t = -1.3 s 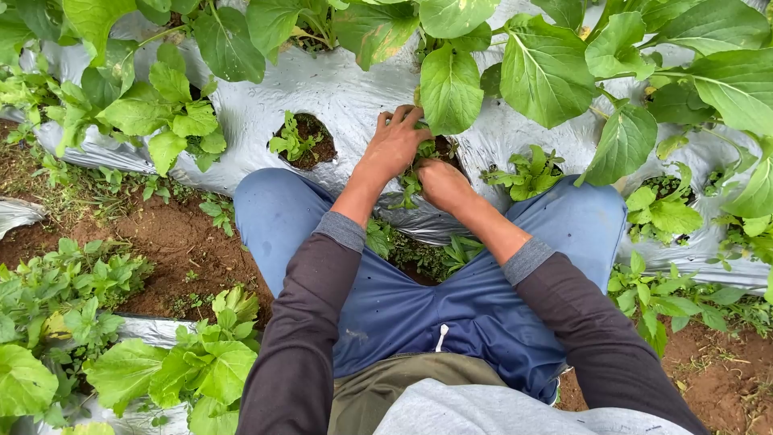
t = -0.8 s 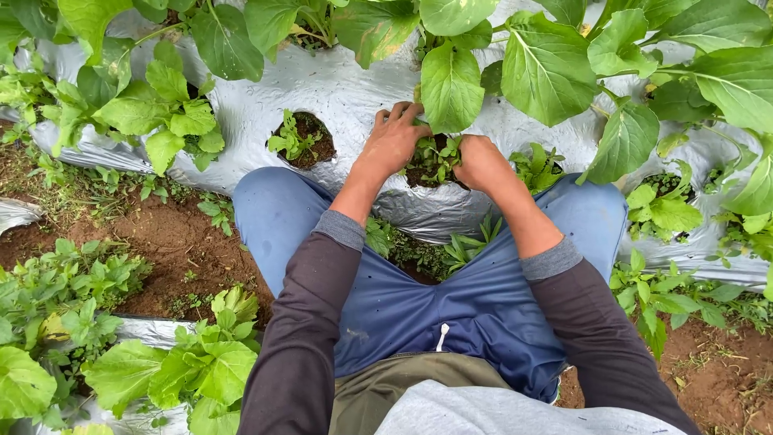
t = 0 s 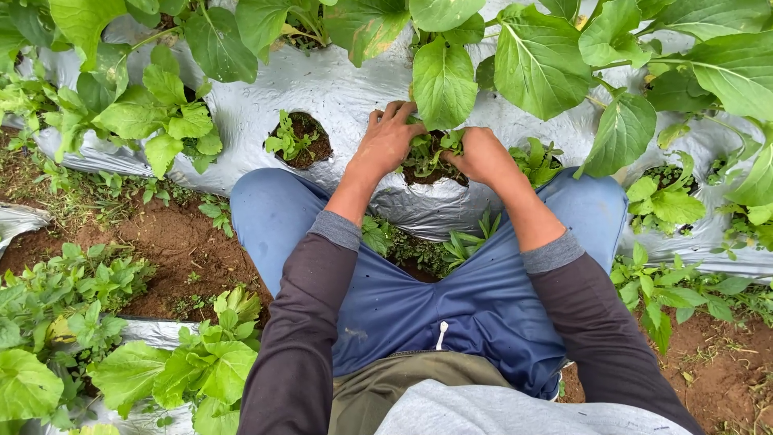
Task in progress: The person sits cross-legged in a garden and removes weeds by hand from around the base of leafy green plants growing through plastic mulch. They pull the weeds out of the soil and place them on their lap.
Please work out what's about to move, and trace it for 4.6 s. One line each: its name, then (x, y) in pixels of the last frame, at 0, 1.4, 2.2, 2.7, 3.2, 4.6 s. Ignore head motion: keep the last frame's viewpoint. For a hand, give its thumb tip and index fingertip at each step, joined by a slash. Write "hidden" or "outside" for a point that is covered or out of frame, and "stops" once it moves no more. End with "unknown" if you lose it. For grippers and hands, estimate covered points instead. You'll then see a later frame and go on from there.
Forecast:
left hand: (407, 136)/(423, 135) (404, 145)/(421, 134) (406, 146)/(422, 134) (406, 151)/(421, 136) stops
right hand: (450, 156)/(461, 150) (426, 175)/(423, 165) (440, 199)/(437, 200) (458, 140)/(454, 138) (464, 147)/(456, 148) (438, 166)/(438, 165)

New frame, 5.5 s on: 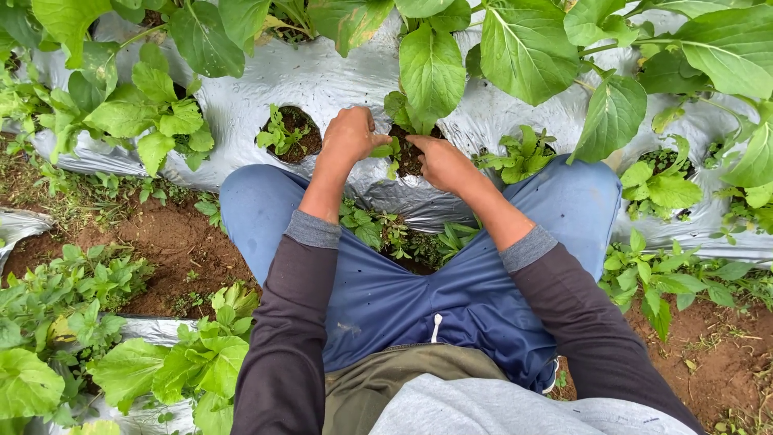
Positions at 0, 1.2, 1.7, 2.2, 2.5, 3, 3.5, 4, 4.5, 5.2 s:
left hand: (386, 142)/(370, 133) (371, 181)/(375, 180) (370, 181)/(375, 179) (385, 193)/(389, 194) (400, 254)/(400, 249) (459, 177)/(466, 160) (457, 167)/(459, 147) (472, 141)/(486, 133) (507, 190)/(568, 172) (505, 182)/(514, 173)
right hand: (424, 161)/(408, 142) (410, 166)/(389, 151) (434, 183)/(425, 178) (441, 212)/(436, 205) (478, 158)/(475, 156) (497, 161)/(496, 148) (484, 147)/(484, 145) (484, 216)/(481, 210) (534, 219)/(527, 219) (547, 172)/(557, 165)

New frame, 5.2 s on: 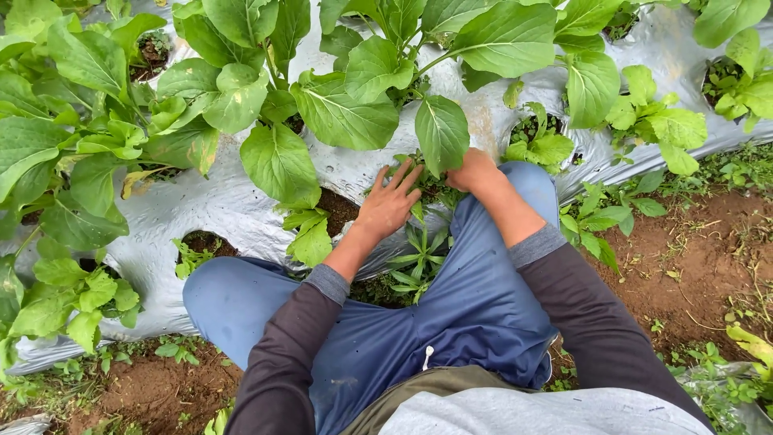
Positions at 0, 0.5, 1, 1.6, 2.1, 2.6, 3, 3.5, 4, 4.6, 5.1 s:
small-leaved weed clump: (440, 191) (440, 191) (440, 191) (440, 191) (440, 191) (440, 191) (440, 191) (440, 191) (440, 191) (401, 165) (404, 167)
left hand: (408, 208)/(411, 198) (400, 200)/(416, 193) (398, 201)/(415, 194) (404, 206)/(416, 194) (404, 210)/(417, 193) (404, 210)/(416, 194) (404, 208)/(416, 194) (406, 207)/(417, 192) (404, 208)/(418, 192) (415, 222)/(426, 209) (426, 227)/(431, 220)
right hand: (445, 179)/(453, 167) (451, 180)/(458, 174) (449, 175)/(453, 168) (444, 179)/(448, 167) (447, 172)/(451, 162) (453, 168)/(461, 158) (449, 189)/(454, 171) (448, 167)/(457, 162) (434, 157)/(440, 151) (420, 172)/(425, 149) (425, 165)/(420, 146)

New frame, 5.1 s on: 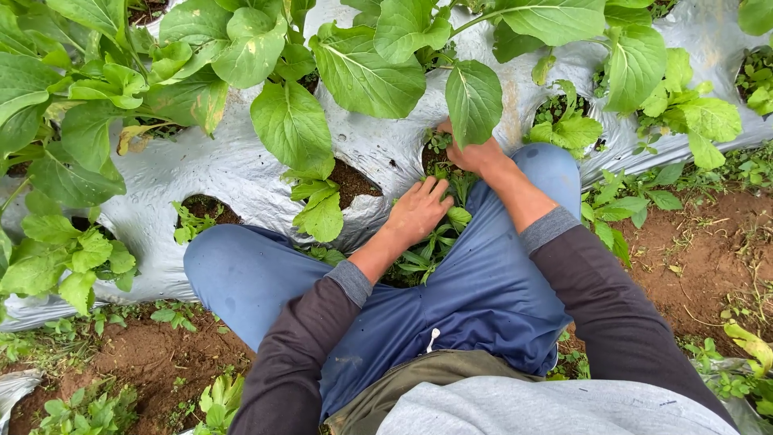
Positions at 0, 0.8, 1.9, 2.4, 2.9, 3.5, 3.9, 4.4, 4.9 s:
small-leaved weed clump: (438, 141) (437, 143) (437, 142) (425, 162) (423, 167) (425, 167) (425, 165) (425, 159) (428, 157)
left hand: (440, 208)/(446, 201) (440, 210)/(447, 201) (445, 211)/(449, 204) (450, 213)/(453, 208) (456, 218)/(458, 212) stops
right hand: (443, 142)/(438, 122) (442, 149)/(444, 129) (447, 141)/(441, 130) (431, 166)/(427, 152) (436, 176)/(426, 161) (431, 172)/(428, 160) (420, 175)/(421, 163) (432, 166)/(428, 155) (436, 167)/(435, 152)

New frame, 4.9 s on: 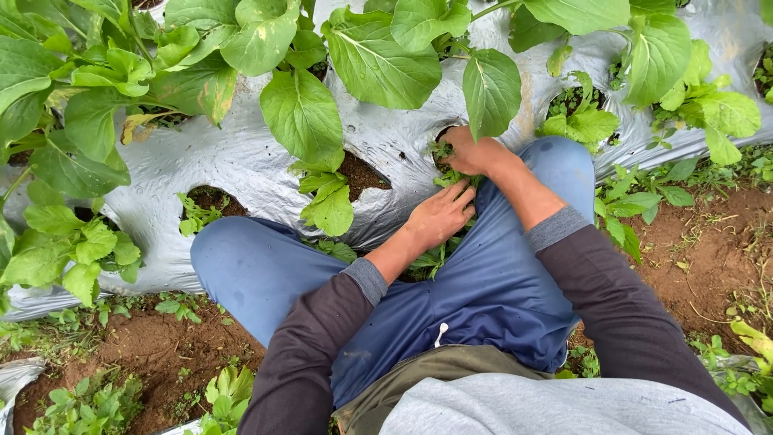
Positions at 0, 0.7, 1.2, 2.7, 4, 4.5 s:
left hand: (464, 215)/(468, 208) (462, 215)/(467, 208) (467, 217)/(467, 211) (425, 157)/(430, 147) (428, 172)/(444, 154) (441, 164)/(439, 160)
right hand: (447, 161)/(446, 146) (439, 173)/(443, 146) (442, 148)/(453, 124) (451, 170)/(452, 169) (459, 157)/(451, 153) (474, 165)/(477, 161)

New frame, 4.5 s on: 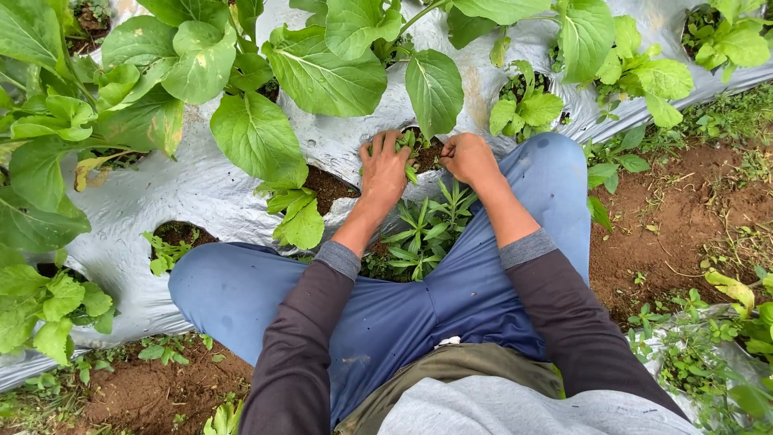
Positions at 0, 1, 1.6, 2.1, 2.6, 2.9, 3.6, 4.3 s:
large veined green leaf: (326, 74) (326, 74) (326, 74) (326, 74) (326, 74) (326, 74) (322, 32) (308, 74)
left hand: (409, 165)/(407, 161) (408, 163)/(402, 157) (408, 163)/(403, 155) (399, 176)/(402, 153) (439, 217)/(432, 176) (421, 141)/(431, 130) (338, 87)/(354, 50) (333, 106)/(344, 67)
right hand: (442, 162)/(443, 157) (445, 158)/(445, 158) (435, 162)/(435, 160) (434, 178)/(433, 176) (446, 124)/(444, 118) (431, 86)/(425, 79) (396, 69)/(395, 72) (396, 71)/(391, 67)

